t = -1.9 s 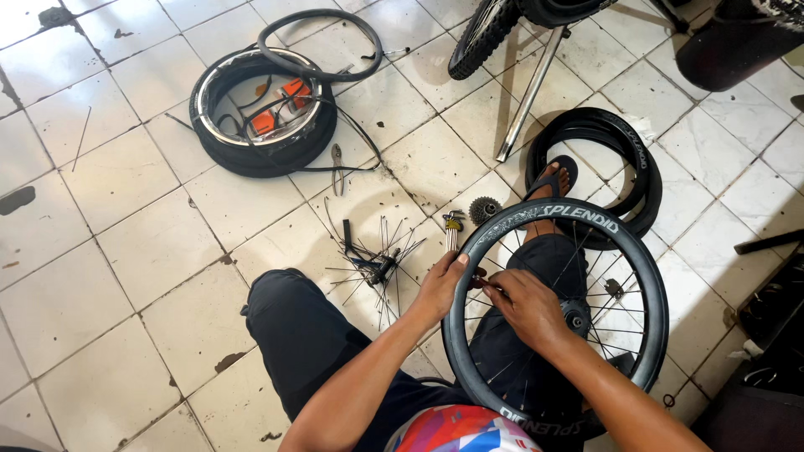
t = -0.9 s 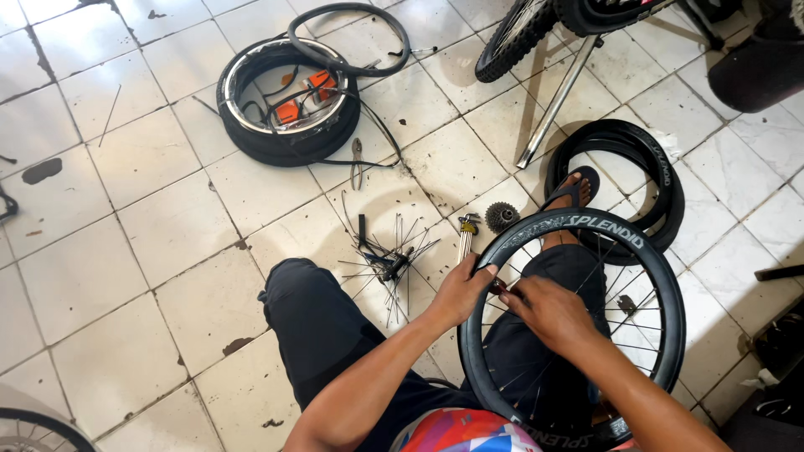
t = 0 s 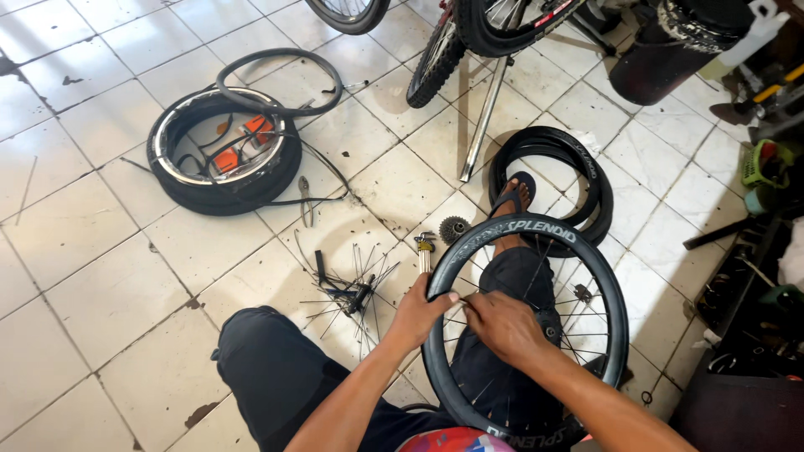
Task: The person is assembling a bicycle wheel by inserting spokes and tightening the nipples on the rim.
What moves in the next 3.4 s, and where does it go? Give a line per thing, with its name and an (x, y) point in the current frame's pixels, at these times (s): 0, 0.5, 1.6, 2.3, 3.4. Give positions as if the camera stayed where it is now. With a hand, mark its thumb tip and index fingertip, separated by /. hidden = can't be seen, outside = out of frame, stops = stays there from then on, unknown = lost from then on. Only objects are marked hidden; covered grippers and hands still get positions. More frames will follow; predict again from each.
black SPLENDID spoked bicycle wheel: (526, 331) (526, 329) (527, 311) (525, 308) (514, 291)
small metal spoke wrench: (462, 303) (445, 311) (454, 306) (449, 308) (449, 297)
left hand: (457, 298)/(441, 288) (448, 302)/(433, 297) (444, 304)/(436, 295) (440, 301)/(432, 293) (448, 302)/(418, 283)
right hand: (462, 313)/(472, 306) (452, 311)/(458, 316) (457, 321)/(464, 306) (451, 326)/(451, 296) (453, 308)/(453, 293)

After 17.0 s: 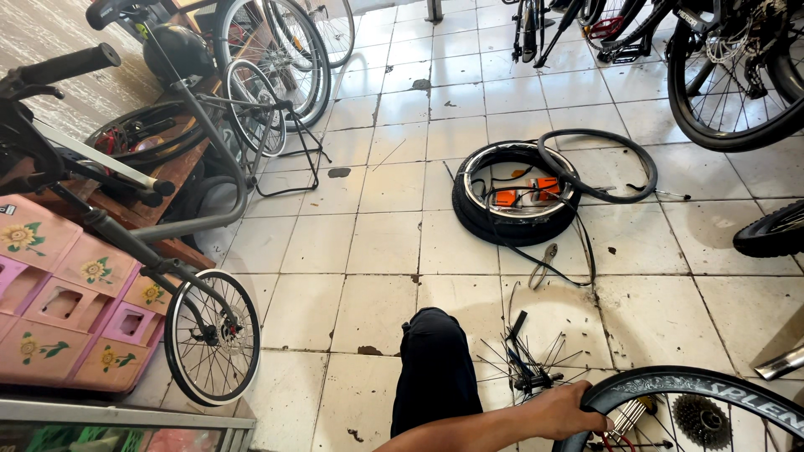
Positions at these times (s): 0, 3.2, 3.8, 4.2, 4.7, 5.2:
black SPLENDID spoked bicycle wheel: (695, 423) (695, 413) (693, 416) (693, 418) outside outside
small metal spoke wrench: hidden hidden hidden hidden (649, 439) (621, 440)
left hand: (612, 425)/(591, 409) (623, 430)/(606, 414) (621, 431)/(609, 412) (616, 425)/(607, 408) (622, 423)/(617, 406) (618, 391)/(623, 399)

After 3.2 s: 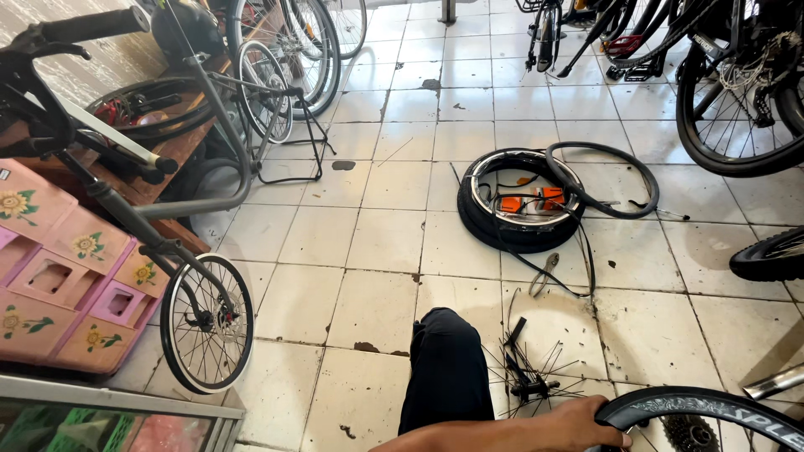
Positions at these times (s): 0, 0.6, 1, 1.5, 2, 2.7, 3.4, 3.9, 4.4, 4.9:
black SPLENDID spoked bicycle wheel: (703, 429) (702, 432) (702, 435) outside outside outside outside stops
small metal spoke wrench: hidden hidden hidden (645, 451) (627, 451) outside outside (645, 448) (643, 449) outside
left hand: (632, 442)/(611, 426) (631, 444)/(614, 423) (627, 437)/(613, 420) (626, 435)/(619, 418) (626, 404)/(627, 411) (647, 436)/(642, 420) (651, 443)/(636, 425) stops

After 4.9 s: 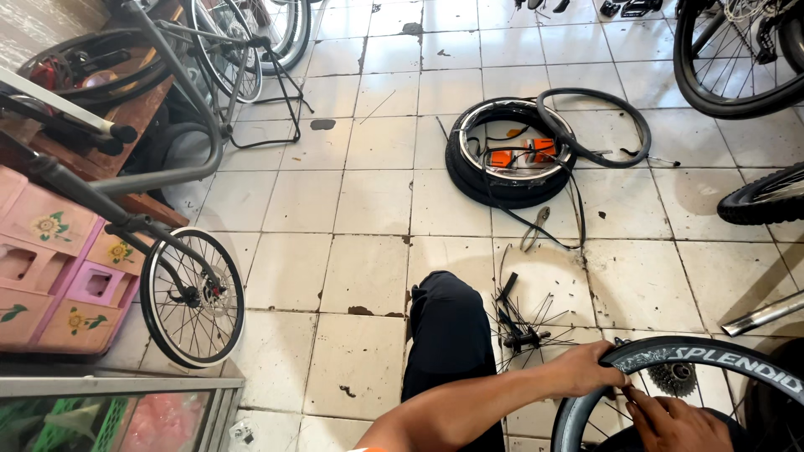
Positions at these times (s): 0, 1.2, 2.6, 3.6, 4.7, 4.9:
black SPLENDID spoked bicycle wheel: (691, 409) (695, 410) (689, 402) (691, 396) stops
right hand: (632, 413)/(633, 384) (637, 406)/(644, 398) (630, 405)/(640, 385) (636, 404)/(647, 381) (617, 402)/(635, 378) (622, 401)/(634, 385)

